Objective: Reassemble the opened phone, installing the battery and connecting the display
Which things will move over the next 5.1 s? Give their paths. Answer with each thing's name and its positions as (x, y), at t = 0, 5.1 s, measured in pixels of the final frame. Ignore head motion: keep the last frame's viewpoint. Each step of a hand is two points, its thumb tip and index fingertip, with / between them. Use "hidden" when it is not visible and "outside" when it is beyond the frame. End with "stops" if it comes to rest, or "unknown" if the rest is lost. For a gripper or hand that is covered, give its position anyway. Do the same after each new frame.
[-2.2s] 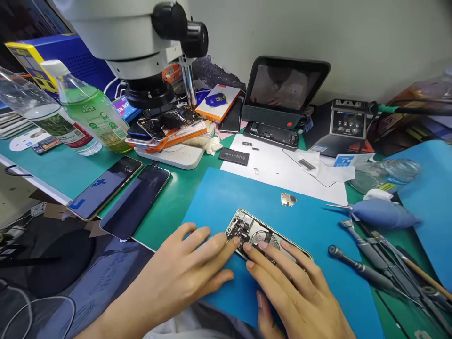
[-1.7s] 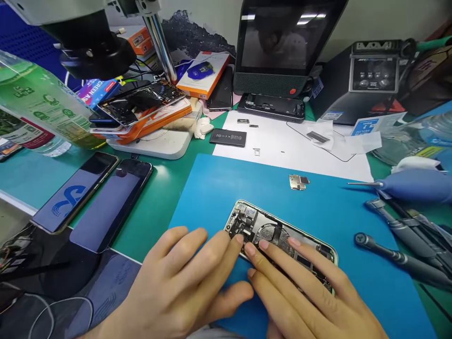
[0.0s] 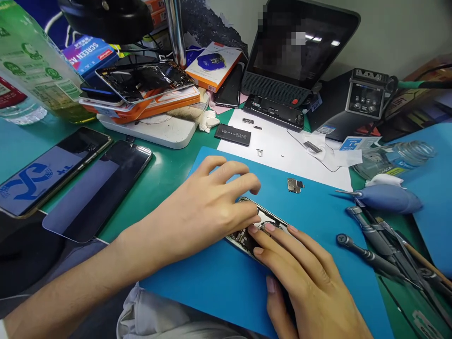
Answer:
left hand: (256, 212)/(242, 214) (233, 207)/(250, 215)
right hand: (276, 270)/(252, 248) (257, 263)/(247, 245)

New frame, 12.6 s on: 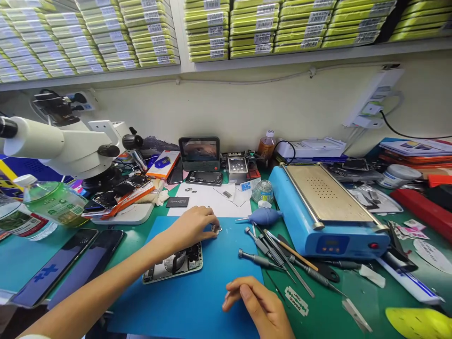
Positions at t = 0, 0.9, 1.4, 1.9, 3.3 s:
small metal shield plate: (217, 229) (220, 227) (215, 219) (188, 236) hidden
left hand: (216, 234)/(216, 225) (223, 228)/(223, 222) (218, 217)/(218, 216) (186, 230)/(187, 230) (187, 256)/(190, 256)
right hand: (243, 279)/(225, 291) (242, 279)/(225, 288) (241, 278)/(225, 289) (234, 274)/(224, 284) (212, 263)/(209, 267)

